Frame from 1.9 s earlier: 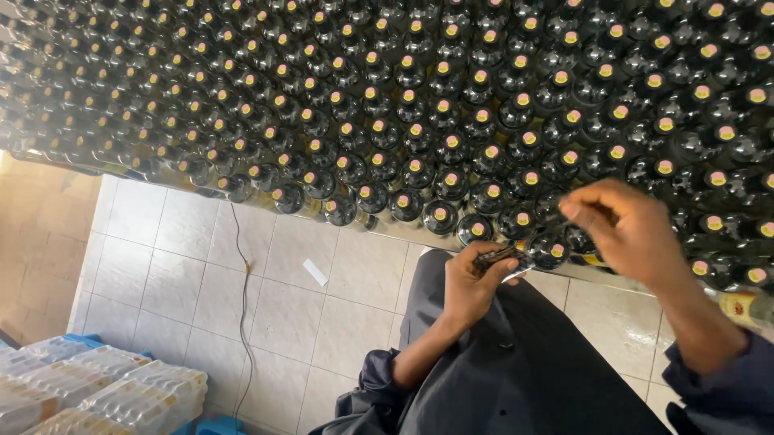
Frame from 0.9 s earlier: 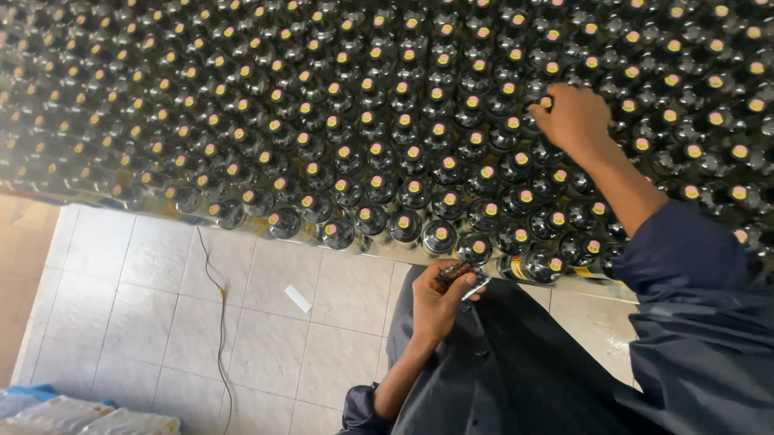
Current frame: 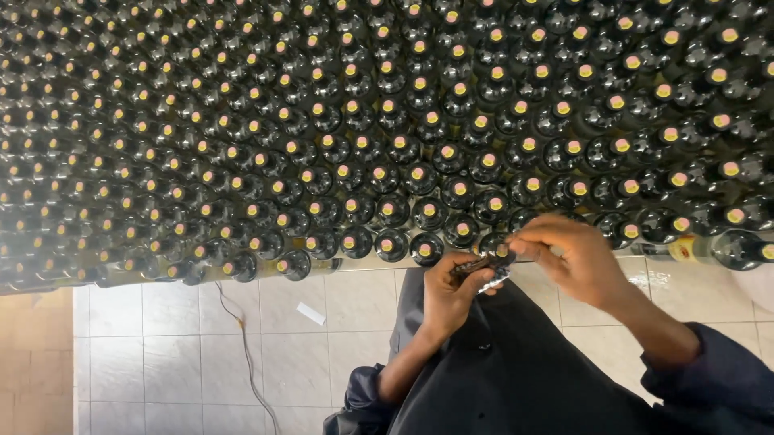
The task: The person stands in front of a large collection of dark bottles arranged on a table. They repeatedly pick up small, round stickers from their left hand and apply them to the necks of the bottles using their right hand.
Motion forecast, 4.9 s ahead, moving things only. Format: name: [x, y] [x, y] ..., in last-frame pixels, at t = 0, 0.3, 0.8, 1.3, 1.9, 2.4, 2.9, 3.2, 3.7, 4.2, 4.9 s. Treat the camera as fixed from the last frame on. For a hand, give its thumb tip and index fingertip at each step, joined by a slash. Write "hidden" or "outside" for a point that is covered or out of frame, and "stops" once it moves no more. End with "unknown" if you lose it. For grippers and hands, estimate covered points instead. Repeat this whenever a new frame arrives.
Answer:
bundle of clear plastic seals: [479, 271] [497, 274] [498, 281] [518, 281] [534, 259] [513, 238] [515, 225] [512, 239] [498, 243] [496, 248] [566, 225]
clear plastic neck seal: [499, 249] [585, 107] [554, 104] [563, 108] hidden hidden hidden hidden hidden hidden hidden
clear plastic neck seal: hidden hidden hidden hidden hidden [597, 169] [546, 216] [645, 109] [620, 101] [613, 104] hidden
left hand: [491, 273]/[483, 260] [505, 274]/[497, 266] [507, 279]/[497, 273] [530, 282]/[517, 273] [550, 263]/[537, 251] [528, 239]/[520, 232] [529, 225]/[529, 216] [521, 238]/[520, 230] [505, 242]/[504, 234] [505, 248]/[504, 236] [575, 230]/[564, 212]
right hand: [515, 240]/[510, 246] [587, 92]/[624, 125] [552, 103]/[561, 102] [557, 127]/[572, 86] [562, 246]/[554, 238] [612, 167]/[609, 163] [559, 217]/[552, 208] [654, 103]/[670, 130] [623, 91]/[663, 121] [589, 113]/[629, 82] [608, 197]/[593, 199]

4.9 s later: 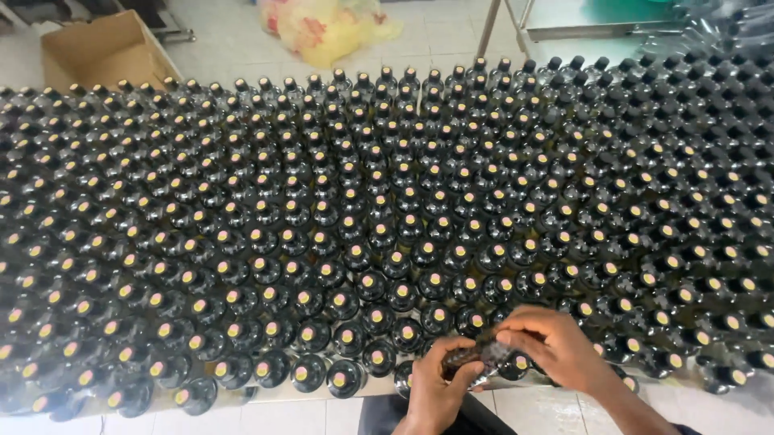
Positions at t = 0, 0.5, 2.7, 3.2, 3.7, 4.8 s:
bundle of clear plastic seals: [472, 358] [500, 335] hidden hidden [483, 346] [489, 401]
left hand: [479, 363]/[471, 345] [506, 332]/[498, 316] unknown
right hand: [501, 333]/[492, 334] [515, 322]/[505, 319] [507, 220]/[516, 210] [514, 224]/[518, 215] [533, 303]/[517, 284] [545, 259]/[566, 285]

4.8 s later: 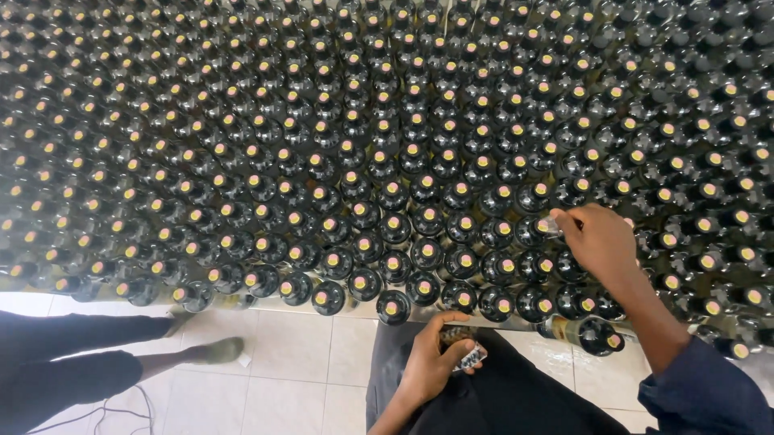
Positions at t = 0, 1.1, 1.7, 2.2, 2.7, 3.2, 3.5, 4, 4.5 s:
bundle of clear plastic seals: [462, 343] [454, 306] [447, 316] [440, 318] [443, 316] [454, 315] [451, 321] [442, 321] [439, 323]
clear plastic neck seal: hidden hidden [525, 245] [507, 232] [505, 231] hidden hidden hidden hidden
clear plastic neck seal: hidden hidden hidden hidden hidden [492, 306] [531, 273] [520, 272] [511, 271]
left hand: [472, 339]/[468, 320] [464, 311]/[459, 303] [452, 314]/[451, 311] [444, 316]/[444, 310] [451, 314]/[450, 309] [468, 316]/[466, 306] [464, 318]/[463, 313] [454, 319]/[453, 313] [453, 320]/[453, 315]
right hand: [554, 213]/[572, 243] [474, 307]/[478, 309] [527, 248]/[537, 264] [512, 222]/[528, 247] [491, 241]/[514, 221] [505, 299]/[501, 303] [542, 266]/[551, 298] [532, 263]/[543, 295] [496, 276]/[519, 262]

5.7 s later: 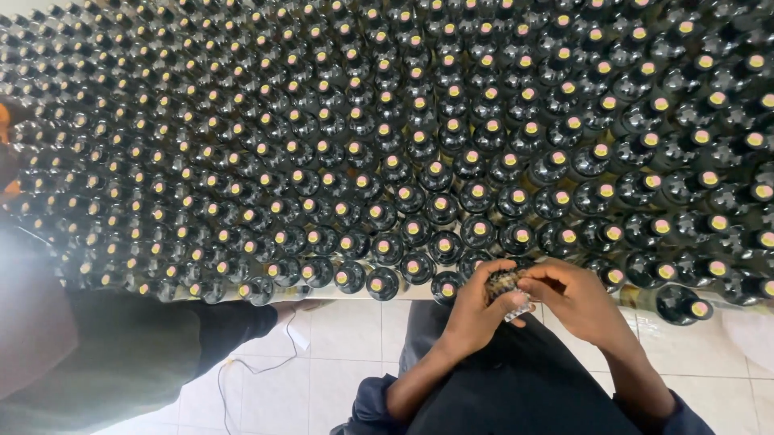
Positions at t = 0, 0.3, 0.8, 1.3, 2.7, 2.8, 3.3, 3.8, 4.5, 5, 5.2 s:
bundle of clear plastic seals: [508, 291] [503, 291] [490, 292] [480, 297] [480, 309] [475, 307] [462, 307] [458, 309] [468, 319] [508, 332] [539, 339]
clear plastic neck seal: hidden hidden [548, 238] [529, 231] hidden hidden hidden hidden hidden hidden hidden
left hand: [524, 297]/[513, 265] [512, 290]/[510, 264] [494, 289]/[492, 276] [485, 292]/[487, 280] [493, 307]/[493, 295] [488, 306]/[488, 294] [476, 305]/[479, 295] [472, 309]/[477, 300] [481, 319]/[488, 309] [522, 347]/[522, 309] [546, 342]/[544, 313]
right hand: [526, 282]/[520, 283] [520, 285]/[519, 280] [553, 238]/[566, 237] [533, 226]/[548, 234] [551, 272]/[559, 284] [548, 267]/[557, 284] [540, 261]/[547, 282] [544, 266]/[558, 305] [516, 285]/[543, 269] [529, 324]/[524, 328] [559, 339]/[561, 328]

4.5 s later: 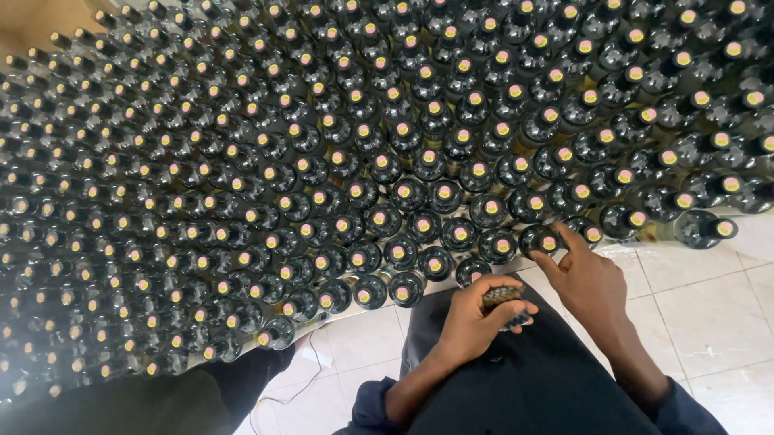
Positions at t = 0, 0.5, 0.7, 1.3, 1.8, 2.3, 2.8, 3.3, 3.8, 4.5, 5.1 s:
bundle of clear plastic seals: [505, 303] [547, 305] [578, 302] [624, 315] [580, 307] [530, 301] [543, 300] [567, 293] [568, 297] [553, 296] [555, 299]
clear plastic neck seal: hidden hidden hidden hidden [605, 232] [585, 231] [588, 231] hidden hidden hidden hidden
clear plastic neck seal: hidden hidden hidden hidden hidden hidden hidden hidden [665, 237] [648, 219] [628, 218]
left hand: [520, 300]/[521, 287] [568, 317]/[554, 277] [586, 304]/[575, 275] [631, 316]/[613, 293] [592, 310]/[574, 289] [540, 303]/[535, 283] [556, 301]/[551, 280] [573, 293]/[562, 275] [580, 295]/[573, 287] [566, 296]/[560, 285] [569, 300]/[561, 289]
right hand: [538, 254]/[559, 230] [564, 291]/[560, 296] [599, 297]/[597, 286] [643, 292]/[648, 291] [617, 226]/[640, 250] [578, 240]/[599, 223] [577, 243]/[588, 221] [590, 286]/[587, 283] [680, 233]/[685, 253] [661, 203]/[687, 248] [615, 224]/[633, 206]

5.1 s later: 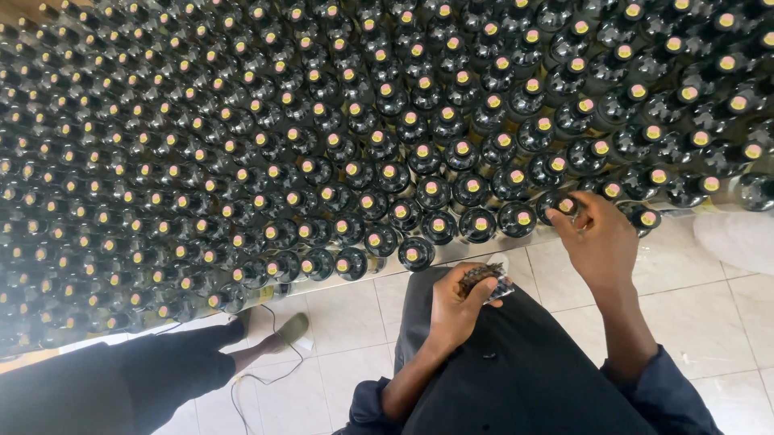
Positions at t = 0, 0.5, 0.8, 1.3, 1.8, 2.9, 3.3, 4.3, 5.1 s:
bundle of clear plastic seals: [485, 279] [490, 284] [500, 276] [503, 275] [498, 275] [506, 275] [500, 277] [481, 268] [495, 259]
clear plastic neck seal: hidden hidden hidden [535, 269] [622, 191] hidden hidden hidden hidden
clear plastic neck seal: hidden hidden hidden hidden hidden hidden [621, 170] [595, 146] hidden
left hand: [494, 279]/[494, 271] [500, 282]/[498, 269] [510, 278]/[505, 262] [512, 276]/[509, 263] [505, 274]/[504, 266] [511, 274]/[508, 259] [511, 276]/[509, 266] [490, 261]/[492, 258] [507, 257]/[502, 246]
right hand: [553, 212]/[575, 196] [546, 220]/[570, 193] [538, 265]/[541, 252] [553, 259]/[552, 258] [639, 177]/[654, 215] [525, 272]/[528, 265] [628, 163]/[633, 182] [597, 137]/[625, 174] [510, 254]/[509, 257]

